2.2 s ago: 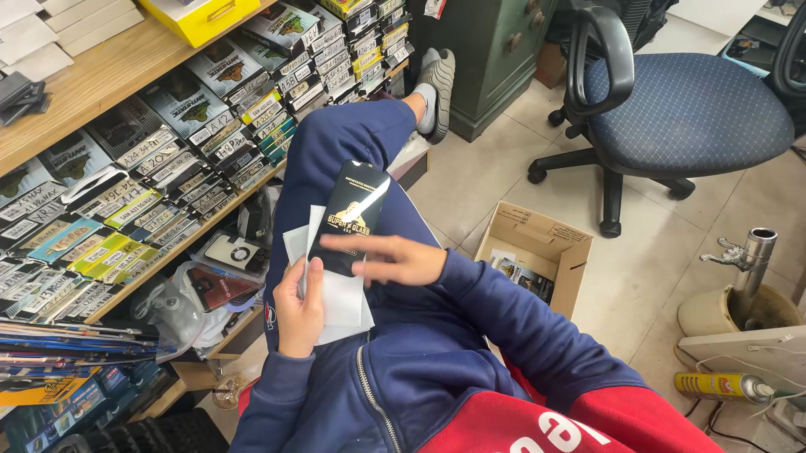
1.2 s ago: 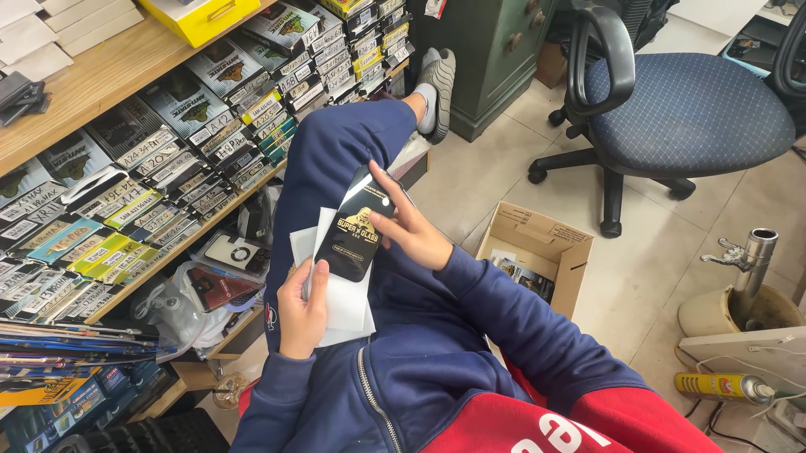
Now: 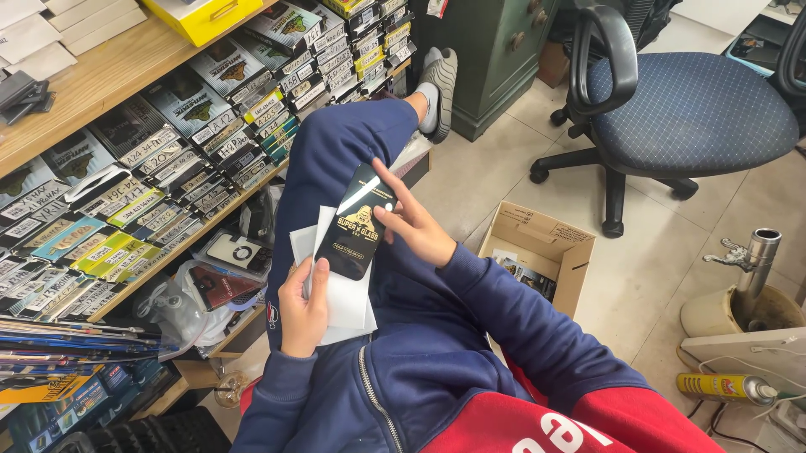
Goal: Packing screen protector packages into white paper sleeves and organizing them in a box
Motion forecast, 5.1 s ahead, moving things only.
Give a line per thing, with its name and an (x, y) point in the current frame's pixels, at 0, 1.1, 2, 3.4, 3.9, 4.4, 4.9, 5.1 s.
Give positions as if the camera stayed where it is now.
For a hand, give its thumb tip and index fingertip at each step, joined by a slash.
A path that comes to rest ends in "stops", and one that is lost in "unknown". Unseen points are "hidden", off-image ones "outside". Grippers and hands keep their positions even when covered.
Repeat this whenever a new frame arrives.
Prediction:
black screen protector with gold print: (358, 223) (346, 215) (347, 208) (368, 215) (363, 215) (361, 214) (365, 215) (368, 219)
left hand: (321, 266)/(328, 259) (308, 267)/(317, 260) (310, 260)/(323, 255) (330, 262)/(338, 254) (326, 261)/(335, 253) (326, 263)/(335, 259) (329, 274)/(336, 268) (331, 282)/(337, 280)
right hand: (378, 210)/(376, 166) (357, 287)/(330, 278) (362, 252)/(340, 255) (362, 259)/(336, 239) (356, 268)/(325, 252) (370, 230)/(351, 196) (378, 258)/(353, 233) (378, 231)/(373, 171)

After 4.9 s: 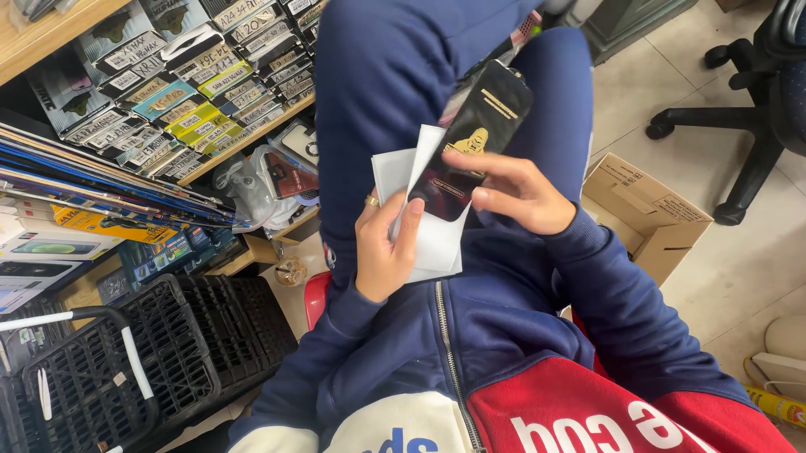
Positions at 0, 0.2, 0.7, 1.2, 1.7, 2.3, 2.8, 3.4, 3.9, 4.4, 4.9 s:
black screen protector with gold print: (471, 141) (478, 147) (451, 130) (458, 114) (454, 114) (440, 119) (443, 122) (439, 124) (440, 121) (450, 137) (454, 138)
white paper sleeve: (433, 226) (435, 232) (424, 215) (425, 183) (427, 178) (421, 188) (417, 186) (415, 187) (418, 186) (423, 196) (427, 197)
stack of white paper sleeves: (417, 229) (420, 232) (410, 218) (417, 185) (421, 183) (413, 197) (413, 198) (409, 199) (412, 197) (415, 204) (419, 205)
left hand: (417, 201)/(424, 195) (420, 211)/(423, 208) (407, 185)/(413, 183) (410, 157)/(417, 167) (412, 152)/(421, 168) (406, 155)/(416, 154) (406, 154)/(415, 151) (398, 156)/(411, 158) (401, 157)/(412, 152) (412, 163)/(425, 160) (415, 165)/(425, 163)
right hand: (472, 195)/(450, 159) (488, 166)/(498, 87) (444, 153)/(430, 110) (447, 128)/(429, 110) (437, 131)/(433, 97) (433, 153)/(418, 130) (428, 165)/(409, 139) (454, 141)/(455, 99) (443, 157)/(426, 153) (435, 182)/(416, 161) (450, 147)/(446, 111)

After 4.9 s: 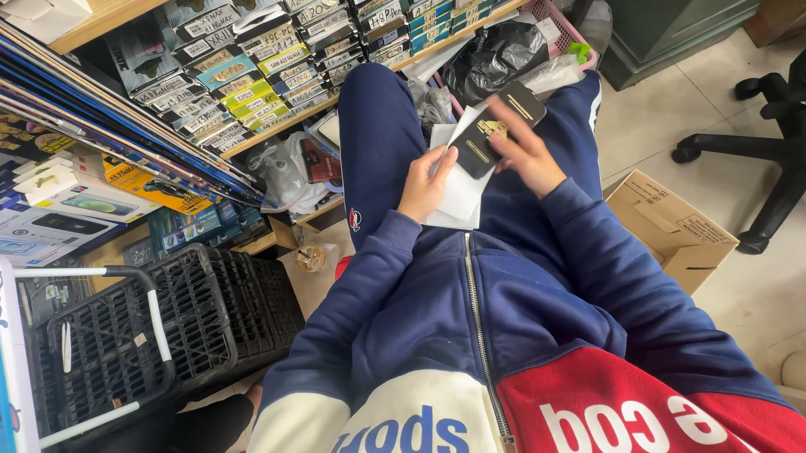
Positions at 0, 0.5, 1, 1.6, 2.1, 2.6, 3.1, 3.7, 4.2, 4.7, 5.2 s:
black screen protector with gold print: (496, 130) (495, 130) (490, 125) (481, 115) (482, 117) (482, 116) (492, 129) (494, 130) (495, 134) (490, 125) (476, 118)
white paper sleeve: (462, 185) (462, 183) (458, 181) (452, 173) (453, 175) (455, 175) (458, 184) (460, 185) (461, 187) (459, 181) (450, 173)
left hand: (455, 153)/(463, 153) (454, 152)/(462, 152) (452, 146)/(460, 147) (439, 146)/(446, 142) (441, 144)/(448, 140) (441, 146)/(449, 144) (453, 148)/(464, 148) (454, 150)/(463, 149) (455, 152)/(465, 165) (449, 151)/(458, 152) (437, 144)/(445, 141)
right hand: (493, 136)/(492, 102) (512, 120)/(528, 80) (503, 131)/(501, 102) (480, 161)/(462, 160) (499, 133)/(493, 102) (501, 132)/(491, 108) (471, 170)/(456, 148) (479, 157)/(473, 123) (514, 121)/(529, 84) (490, 140)/(481, 117) (472, 177)/(453, 153)

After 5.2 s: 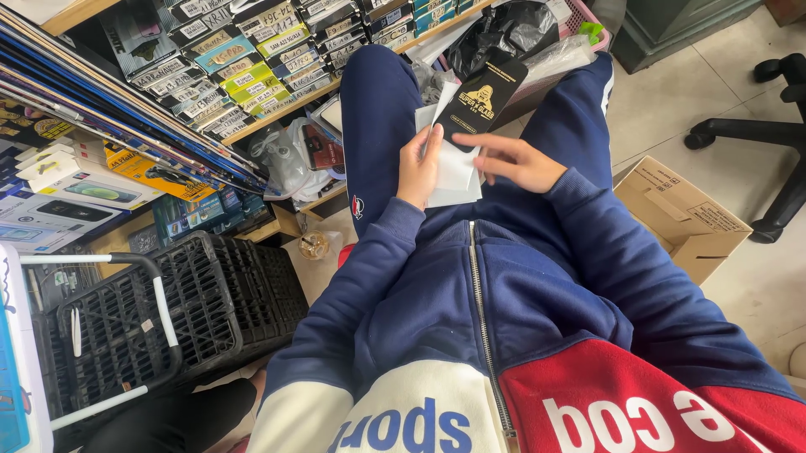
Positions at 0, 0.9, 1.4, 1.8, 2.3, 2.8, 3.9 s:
black screen protector with gold print: (481, 101) (488, 106) (498, 113) (499, 114) (508, 111) (508, 119) (504, 113)
white paper sleeve: (453, 159) (457, 163) (465, 170) (466, 171) stops
left hand: (440, 129)/(449, 126) (446, 134)/(456, 131) (457, 135)/(465, 150) (456, 134)/(466, 147) (477, 144)/(475, 140) (461, 141)/(464, 152) (463, 139)/(455, 163)
right hand: (477, 163)/(457, 138) (476, 167)/(456, 145) (498, 121)/(503, 81) (500, 118)/(495, 86) (517, 101)/(510, 101) (516, 101)/(510, 102) (520, 106)/(537, 72)

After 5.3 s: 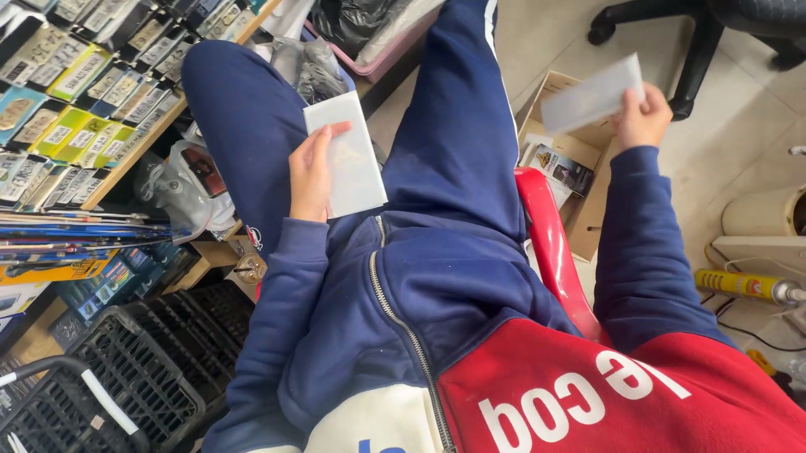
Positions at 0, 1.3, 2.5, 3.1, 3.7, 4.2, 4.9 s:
stack of white paper sleeves: (345, 156) (338, 152) (358, 149) (361, 156) (351, 158) (353, 172) (347, 171)
black screen protector with gold print: hidden hidden hidden hidden (368, 70) (361, 87) (349, 85)
left hand: (326, 128)/(349, 126) (322, 132)/(310, 109) (350, 132)/(350, 129) (360, 142)/(355, 154) (348, 139)/(348, 152) (338, 134)/(348, 156) (327, 136)/(337, 153)
right hand: (629, 91)/(628, 86) (397, 37)/(387, 36) (369, 65)/(362, 84) (367, 85)/(366, 91) (371, 69)/(382, 81) (366, 69)/(382, 98) (346, 126)/(324, 115)

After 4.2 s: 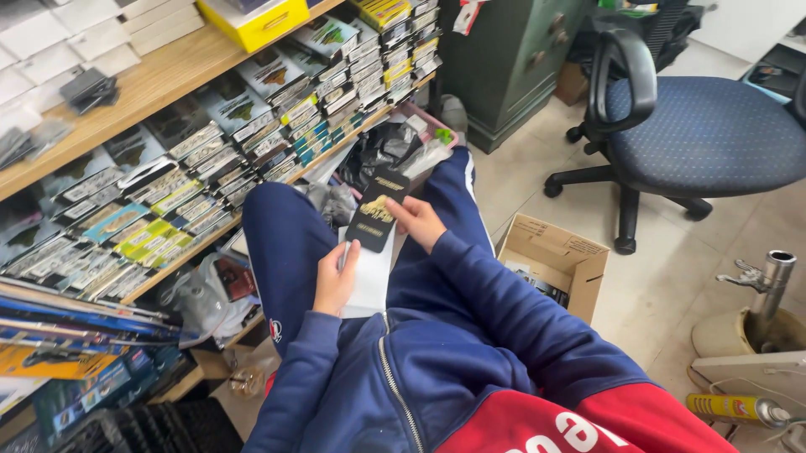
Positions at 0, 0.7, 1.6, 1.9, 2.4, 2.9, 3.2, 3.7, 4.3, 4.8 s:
right hand: (381, 200)/(391, 219) (365, 234)/(349, 227) (388, 203)/(391, 169) (366, 240)/(350, 231) (367, 237)/(352, 230) (370, 218)/(361, 202) (372, 222)/(360, 202) (366, 242)/(351, 229) (371, 239)/(356, 223) (368, 253)/(351, 235)

